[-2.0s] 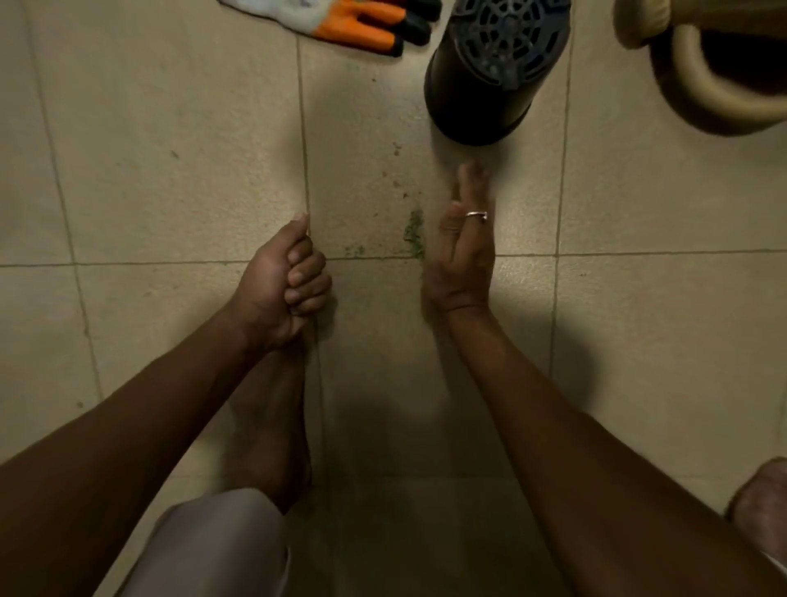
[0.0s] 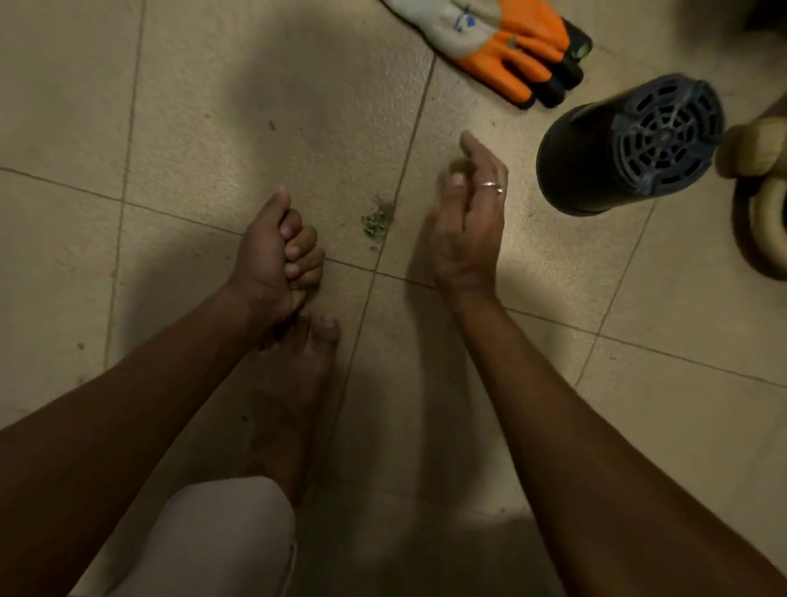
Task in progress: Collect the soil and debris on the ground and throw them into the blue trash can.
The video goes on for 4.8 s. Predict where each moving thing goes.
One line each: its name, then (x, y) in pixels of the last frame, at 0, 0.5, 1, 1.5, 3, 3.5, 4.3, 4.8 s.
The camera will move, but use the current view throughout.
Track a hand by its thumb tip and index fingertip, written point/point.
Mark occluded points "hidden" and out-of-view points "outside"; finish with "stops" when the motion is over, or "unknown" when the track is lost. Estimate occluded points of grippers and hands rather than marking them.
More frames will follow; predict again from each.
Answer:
left hand: (287, 190)/(284, 239) (296, 207)/(291, 254) (300, 209)/(300, 248) (336, 205)/(340, 233) (263, 199)/(285, 237) (294, 217)/(278, 264) (277, 218)/(271, 263) (240, 211)/(221, 233)
right hand: (465, 180)/(477, 143) (365, 245)/(362, 230) (375, 271)/(379, 273) (339, 237)/(344, 234) (318, 210)/(323, 172) (352, 235)/(327, 187) (348, 262)/(351, 265) (228, 236)/(223, 232)

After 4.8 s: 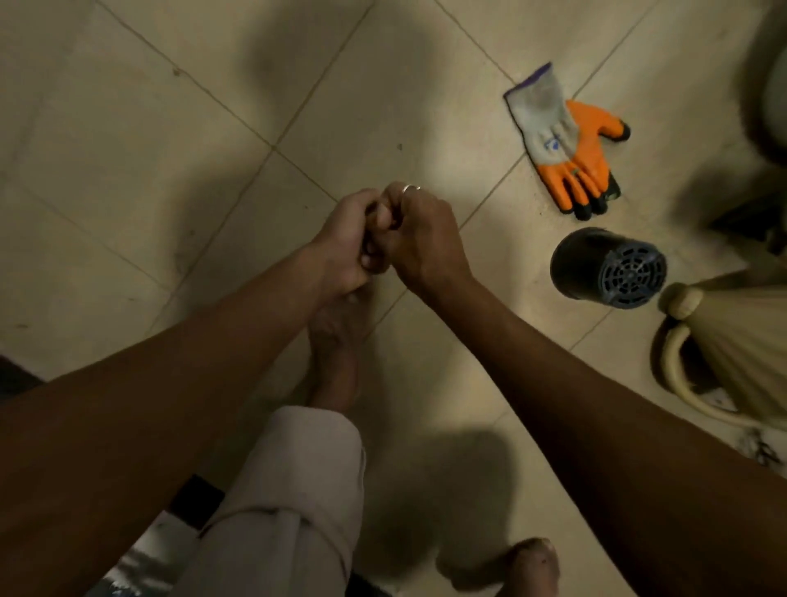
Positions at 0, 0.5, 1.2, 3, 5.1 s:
left hand: (378, 208)/(373, 223) (330, 260)/(335, 280) (285, 354)/(290, 384) (200, 385)/(202, 408) (256, 459)/(261, 488)
right hand: (379, 228)/(383, 228) (385, 237)/(381, 209) (282, 311)/(273, 285) (193, 349)/(172, 339) unknown

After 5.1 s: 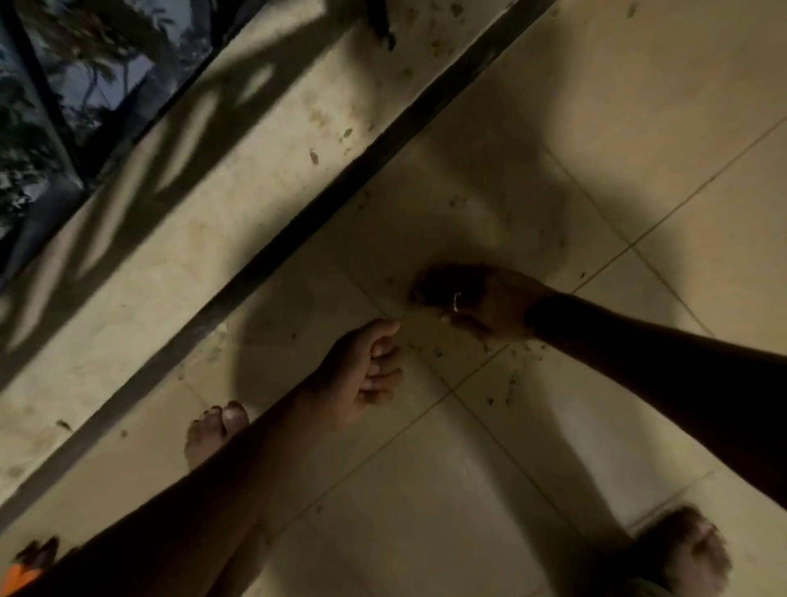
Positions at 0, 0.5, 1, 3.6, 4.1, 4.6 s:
left hand: (396, 325)/(373, 350) (304, 395)/(261, 420) (304, 389)/(263, 418) (394, 267)/(389, 297) stops

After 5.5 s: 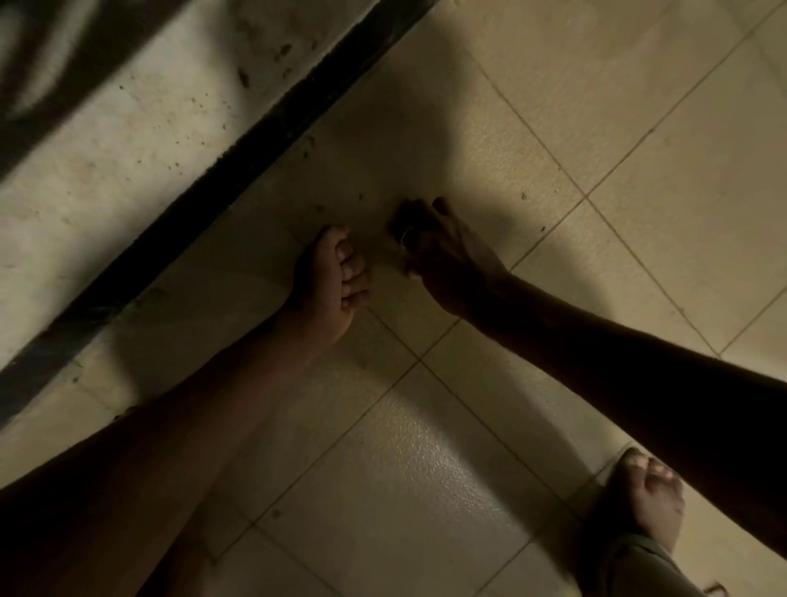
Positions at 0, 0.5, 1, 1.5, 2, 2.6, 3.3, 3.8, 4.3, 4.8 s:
left hand: (346, 233)/(338, 257) (345, 270)/(353, 283) (436, 253)/(453, 260) outside unknown
right hand: (402, 241)/(396, 212) (416, 255)/(411, 264) (471, 269)/(462, 263) unknown

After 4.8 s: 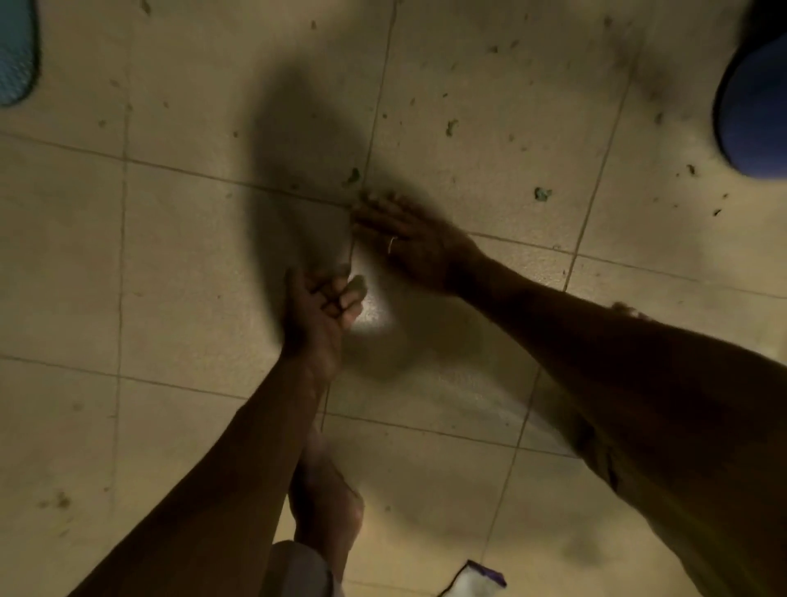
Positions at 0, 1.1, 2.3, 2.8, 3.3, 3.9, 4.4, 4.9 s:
bunch of leaf and twig debris: (541, 195) (541, 195) hidden (422, 200) (422, 200) (386, 193) hidden hidden
left hand: (300, 267)/(340, 275) (289, 215)/(353, 247) (282, 223)/(353, 237) (196, 223)/(264, 235) unknown
right hand: (384, 254)/(360, 221) (599, 33)/(616, 10) unknown

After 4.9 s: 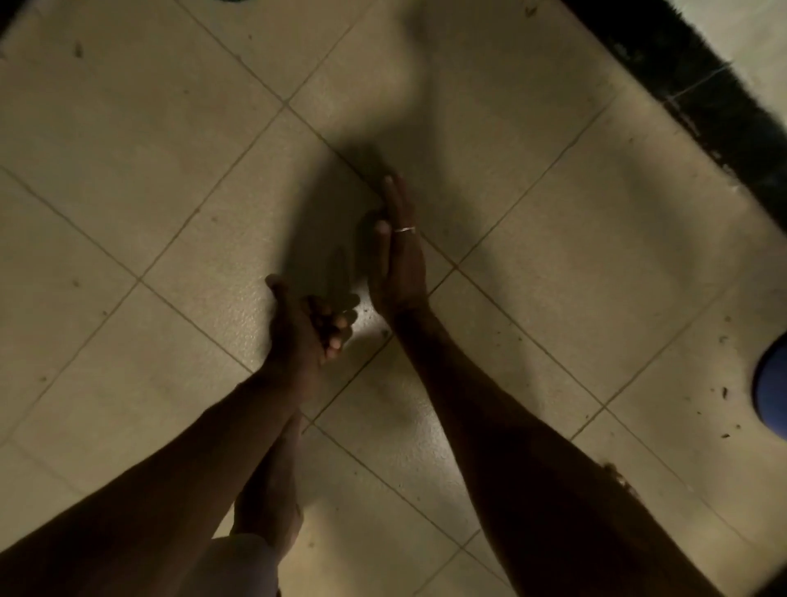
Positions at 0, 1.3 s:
left hand: (270, 275)/(335, 314) (380, 306)/(417, 333)
right hand: (377, 217)/(384, 184) (431, 367)/(425, 355)

